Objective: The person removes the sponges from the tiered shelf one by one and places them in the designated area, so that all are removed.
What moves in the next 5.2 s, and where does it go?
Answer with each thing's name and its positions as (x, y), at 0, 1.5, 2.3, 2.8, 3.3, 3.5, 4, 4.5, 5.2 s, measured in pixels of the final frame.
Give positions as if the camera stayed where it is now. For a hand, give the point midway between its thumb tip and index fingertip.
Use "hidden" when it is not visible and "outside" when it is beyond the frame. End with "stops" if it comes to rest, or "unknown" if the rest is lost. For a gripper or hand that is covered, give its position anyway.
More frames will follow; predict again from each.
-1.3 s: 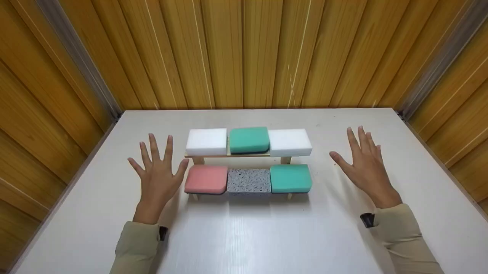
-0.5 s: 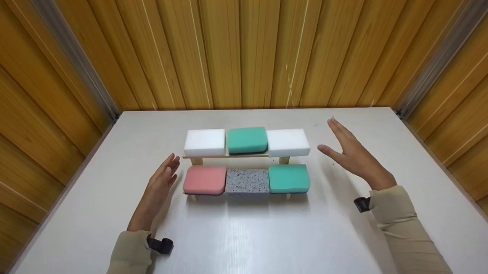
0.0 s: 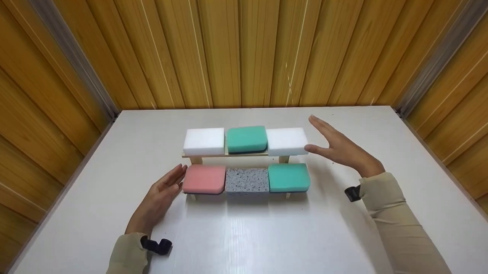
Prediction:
white sponge: (287, 141) hidden (294, 137) (301, 135) (307, 135) (310, 134) (315, 135) (319, 139) (318, 149)

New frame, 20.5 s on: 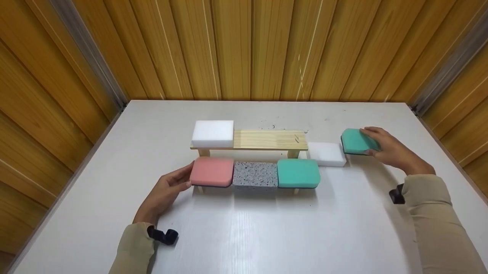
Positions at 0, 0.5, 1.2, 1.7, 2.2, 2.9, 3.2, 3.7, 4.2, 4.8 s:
green sponge with dark scouring pad: (361, 142) (362, 144) (362, 150) (360, 153) stops
right hand: (368, 143) (369, 146) (370, 152) (366, 155) (365, 157) (366, 153) (364, 148) (356, 138) (339, 131) (321, 128)

